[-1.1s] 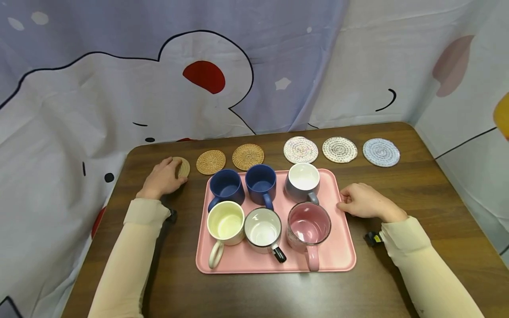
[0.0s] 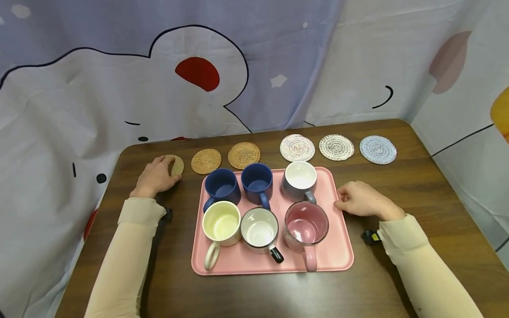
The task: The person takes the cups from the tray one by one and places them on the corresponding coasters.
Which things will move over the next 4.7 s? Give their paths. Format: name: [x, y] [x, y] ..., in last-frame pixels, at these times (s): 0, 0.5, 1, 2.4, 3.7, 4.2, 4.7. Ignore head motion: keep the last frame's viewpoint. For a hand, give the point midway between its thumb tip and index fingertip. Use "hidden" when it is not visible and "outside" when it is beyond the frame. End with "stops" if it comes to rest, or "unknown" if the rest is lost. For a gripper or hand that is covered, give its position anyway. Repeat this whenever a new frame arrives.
dark blue mug: [223, 188] [223, 188] [223, 188] [222, 188] [218, 188] [217, 187] [203, 174]
left hand: [176, 166] [176, 165] [175, 166] [210, 204] [201, 203] [200, 201] [183, 188]

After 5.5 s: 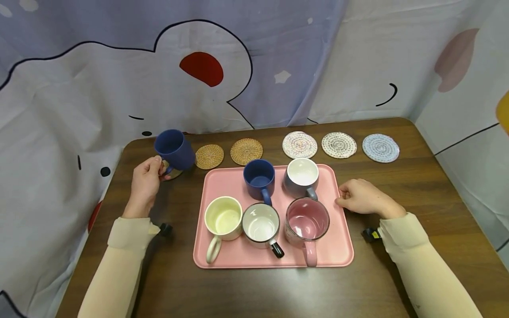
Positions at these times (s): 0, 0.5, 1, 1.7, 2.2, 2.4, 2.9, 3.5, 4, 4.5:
dark blue mug: [175, 150] [160, 149] [157, 153] [160, 154] stops
left hand: [162, 163] [148, 161] [145, 163] [149, 164] [149, 165] [149, 165] [150, 166] [147, 166] [169, 191] [210, 235]

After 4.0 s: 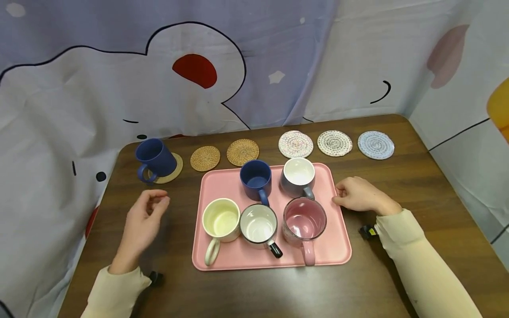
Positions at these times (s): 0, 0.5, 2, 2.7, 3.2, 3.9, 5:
cream mug: [222, 220] [222, 220] [221, 217] [219, 204] [209, 177] [204, 151] [200, 148]
left hand: [166, 194] [208, 237] [206, 243] [199, 225] [189, 198] [188, 168] [188, 163]

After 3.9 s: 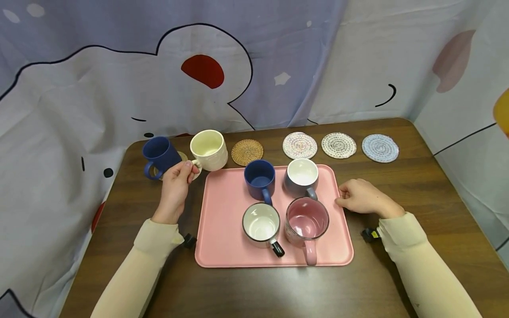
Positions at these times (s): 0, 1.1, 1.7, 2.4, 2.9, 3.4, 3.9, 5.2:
left hand: [193, 166] [193, 162] [193, 161] [188, 161] [186, 160] [213, 176] [236, 193] [253, 193]

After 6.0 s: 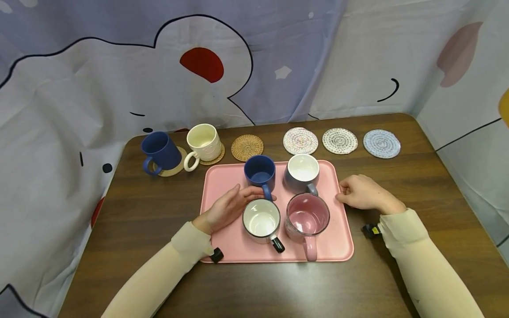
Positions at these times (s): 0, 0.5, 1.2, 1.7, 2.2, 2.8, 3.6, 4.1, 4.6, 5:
dark blue mug: [260, 174] [256, 173] [248, 171] [247, 171] [248, 171] [243, 154] [244, 137] stops
left hand: [252, 187] [243, 187] [234, 183] [234, 183] [233, 183] [229, 166] [234, 147] [236, 146] [237, 147] [231, 150]

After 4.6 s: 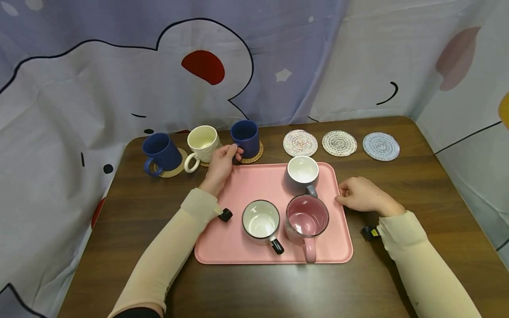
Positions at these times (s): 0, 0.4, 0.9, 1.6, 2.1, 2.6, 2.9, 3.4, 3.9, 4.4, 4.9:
left hand: [237, 149] [232, 151] [223, 162] [205, 186] [203, 194] [202, 204] stops
right hand: [337, 198] [337, 198] [336, 199] [336, 198] [337, 198] [337, 198] [336, 197] [321, 187] [310, 191] [312, 196] [314, 192]

